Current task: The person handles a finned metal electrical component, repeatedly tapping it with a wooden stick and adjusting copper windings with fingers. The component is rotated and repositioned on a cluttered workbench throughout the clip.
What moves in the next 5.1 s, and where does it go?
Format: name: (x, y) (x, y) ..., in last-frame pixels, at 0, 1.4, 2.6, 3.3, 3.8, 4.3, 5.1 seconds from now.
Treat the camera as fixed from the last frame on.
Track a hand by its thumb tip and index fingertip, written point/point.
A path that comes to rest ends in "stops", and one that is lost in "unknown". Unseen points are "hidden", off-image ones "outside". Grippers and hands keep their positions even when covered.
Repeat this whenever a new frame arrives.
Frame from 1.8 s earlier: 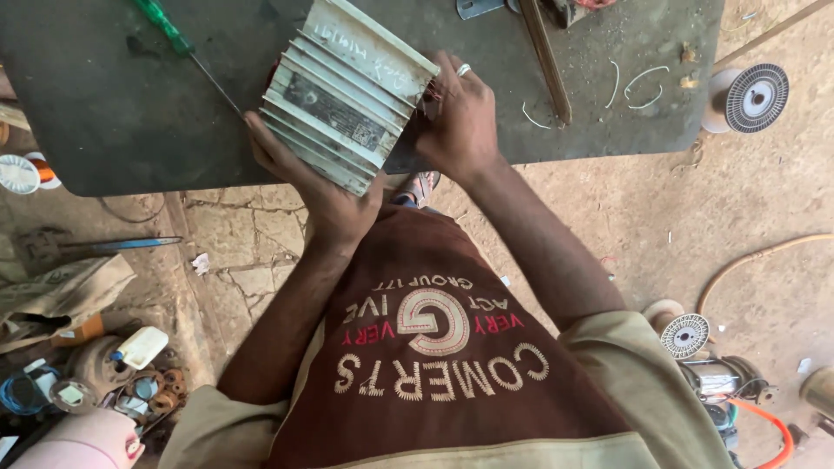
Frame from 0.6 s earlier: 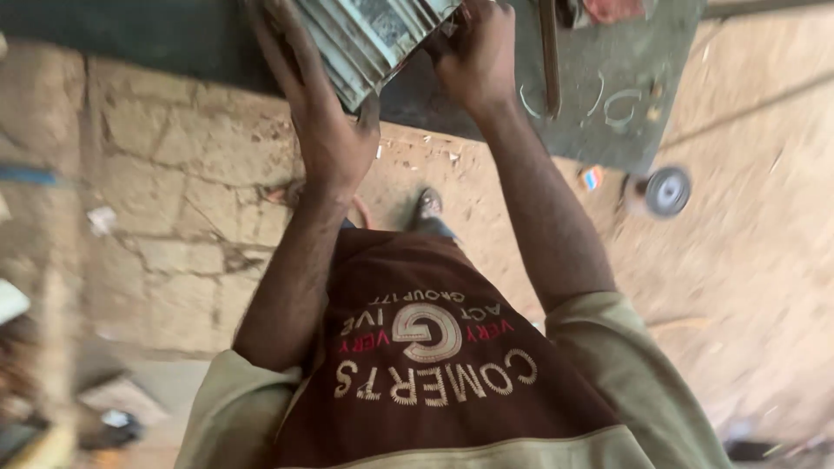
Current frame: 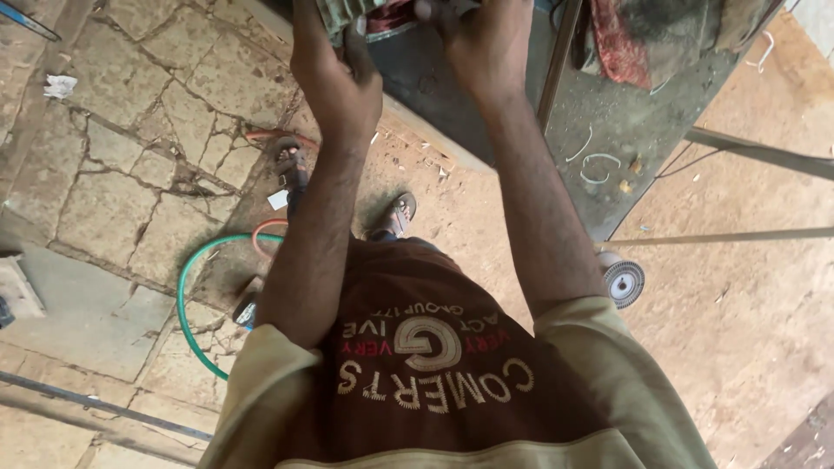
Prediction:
finned metal motor stator with copper windings: (371, 10) (400, 10) outside outside outside outside outside
left hand: (358, 24)/outside (392, 30)/outside outside outside (377, 11)/outside (428, 28)/outside (420, 17)/outside

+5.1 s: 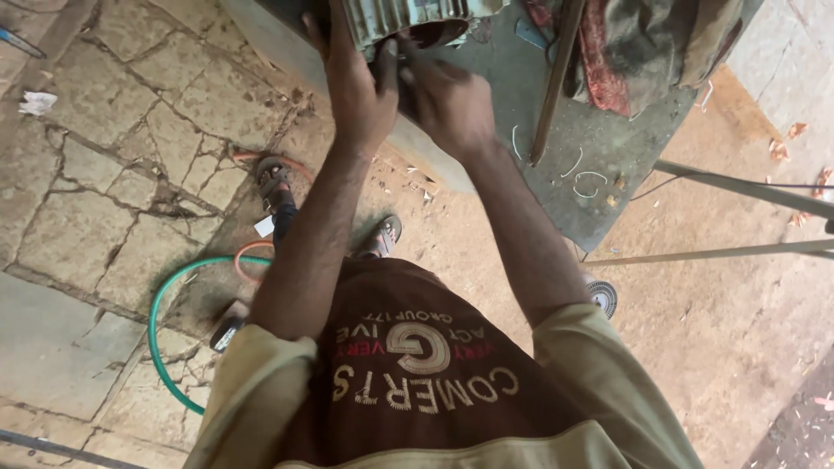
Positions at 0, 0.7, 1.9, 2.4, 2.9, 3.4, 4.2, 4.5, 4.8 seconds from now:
finned metal motor stator with copper windings: (410, 18) (408, 12) outside outside outside outside (466, 14) stops
left hand: (389, 43)/outside (386, 43)/outside (335, 89)/(290, 13) (338, 50)/outside (339, 133)/(361, 52) outside outside outside outside
right hand: (413, 76)/(413, 41) (410, 35)/(431, 21) (480, 112)/(526, 75) (459, 129)/(487, 101) (529, 66)/(526, 47) (513, 33)/(522, 38) (412, 53)/(481, 42) (419, 26)/(483, 24) (415, 44)/(483, 25)

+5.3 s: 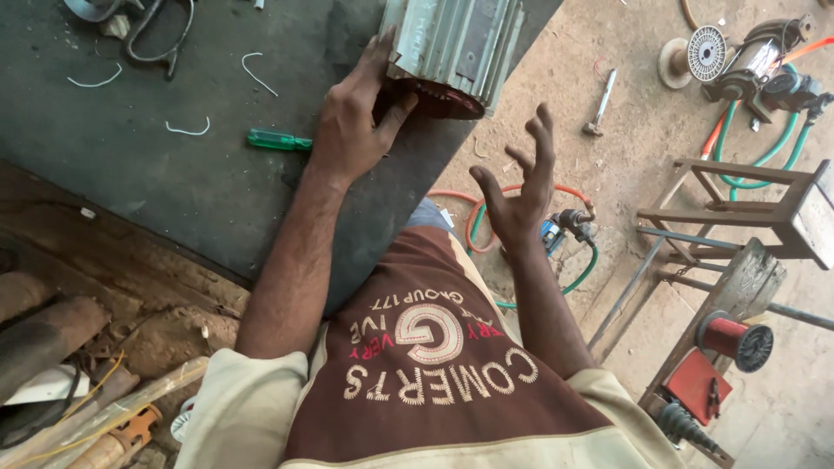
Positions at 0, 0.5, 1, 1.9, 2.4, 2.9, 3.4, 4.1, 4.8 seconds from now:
finned metal motor stator with copper windings: (450, 50) (450, 48) (453, 34) (450, 65) (450, 78) (452, 78) (400, 95) (380, 97) (410, 106)
left hand: (415, 96)/(388, 29) (419, 93)/(383, 10) (437, 85)/outside (441, 111)/(407, 38) (439, 128)/(392, 37) (416, 75)/outside (389, 144)/(338, 78) (363, 150)/(322, 85) (327, 172)/(288, 116)
right hand: (470, 167)/(536, 119) (462, 127)/(516, 70) (449, 94)/(485, 54) (437, 126)/(472, 71) (454, 133)/(488, 77) (504, 135)/(504, 87) (504, 84)/(441, 42) (455, 130)/(436, 66) (506, 50)/(457, 35)

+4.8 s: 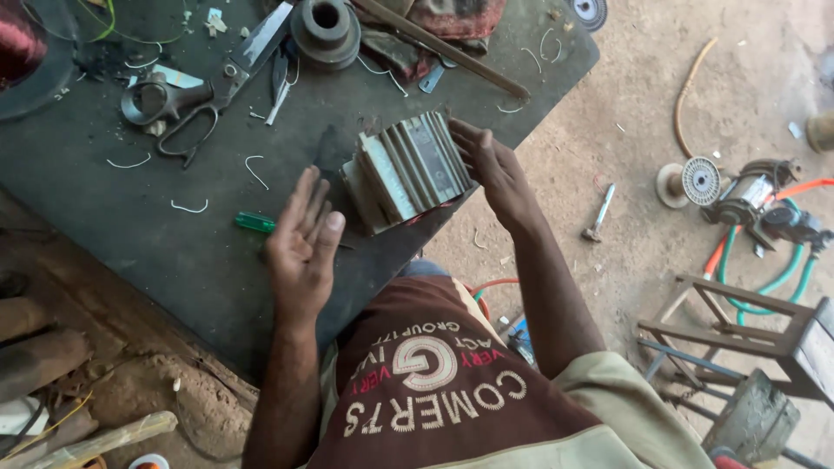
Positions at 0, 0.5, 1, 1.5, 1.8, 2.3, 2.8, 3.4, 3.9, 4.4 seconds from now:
finned metal motor stator with copper windings: (409, 172) (399, 166) (380, 165) (384, 172) (397, 172) (404, 172) (386, 178) (379, 200) stops
left hand: (335, 215)/(309, 171) (350, 203)/(325, 157) (385, 201)/(341, 144) (370, 205)/(335, 151) (386, 208)/(355, 148) (372, 217)/(329, 159) (307, 209)/(294, 179) (307, 187)/(306, 156) (315, 189)/(329, 164) (314, 171)/(327, 165)
right hand: (486, 132)/(450, 122) (477, 158)/(446, 145) (430, 167)/(422, 142) (428, 164)/(418, 138) (410, 166)/(422, 130) (408, 192)/(460, 102) (407, 221)/(425, 107) (405, 236)/(381, 135) (383, 226)/(373, 145) (390, 222)/(375, 160)

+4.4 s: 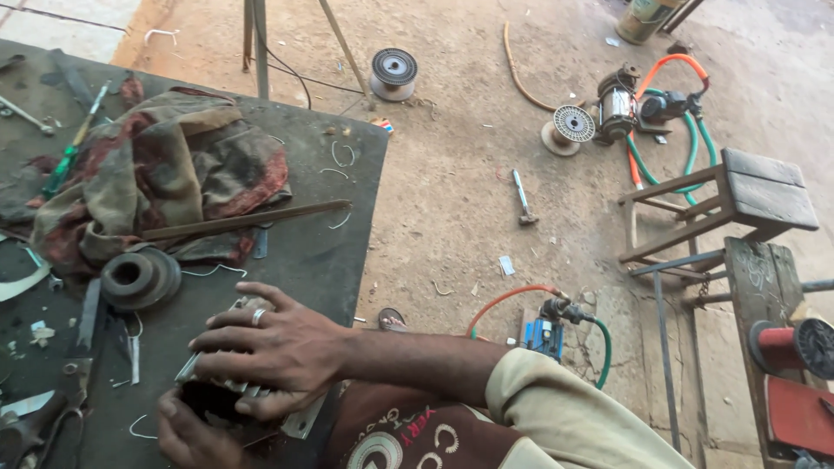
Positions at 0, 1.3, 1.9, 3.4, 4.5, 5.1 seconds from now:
finned metal motor stator with copper windings: (248, 380) (252, 371) (229, 381) (211, 380) (219, 393) (221, 394)
left hand: (163, 404)/(192, 375) (158, 416)/(149, 406) outside outside outside outside
right hand: (243, 408)/(198, 366) (236, 408)/(192, 353) (232, 420)/(188, 361) (225, 390)/(201, 366) (222, 400)/(194, 378) (218, 400)/(191, 377)

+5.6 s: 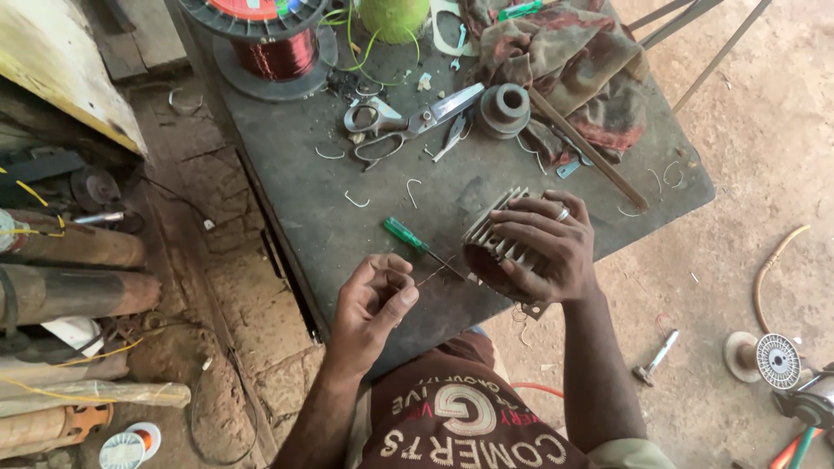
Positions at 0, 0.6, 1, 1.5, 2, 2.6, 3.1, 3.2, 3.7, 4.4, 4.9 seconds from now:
finned metal motor stator with copper windings: (511, 248) (513, 248) (517, 251) (514, 247) (511, 235) (512, 233) (522, 228) stops
left hand: (413, 292)/(408, 270) (413, 293)/(410, 274) (415, 293)/(411, 272) (415, 289)/(411, 266) (367, 278)/(361, 251) (379, 286)/(372, 260) (485, 295)/(488, 280) (502, 290)/(505, 266) (525, 292)/(528, 265) (541, 274)/(534, 237) (547, 289)/(547, 240)
right hand: (503, 262)/(497, 230) (510, 260)/(503, 228) (515, 261)/(508, 227) (518, 256)/(508, 220) (517, 244)/(502, 212) (527, 240)/(511, 211) (549, 231)/(531, 198) (551, 228)/(534, 197) (554, 229)/(537, 198) (550, 227)/(536, 196) (550, 223)/(535, 195)

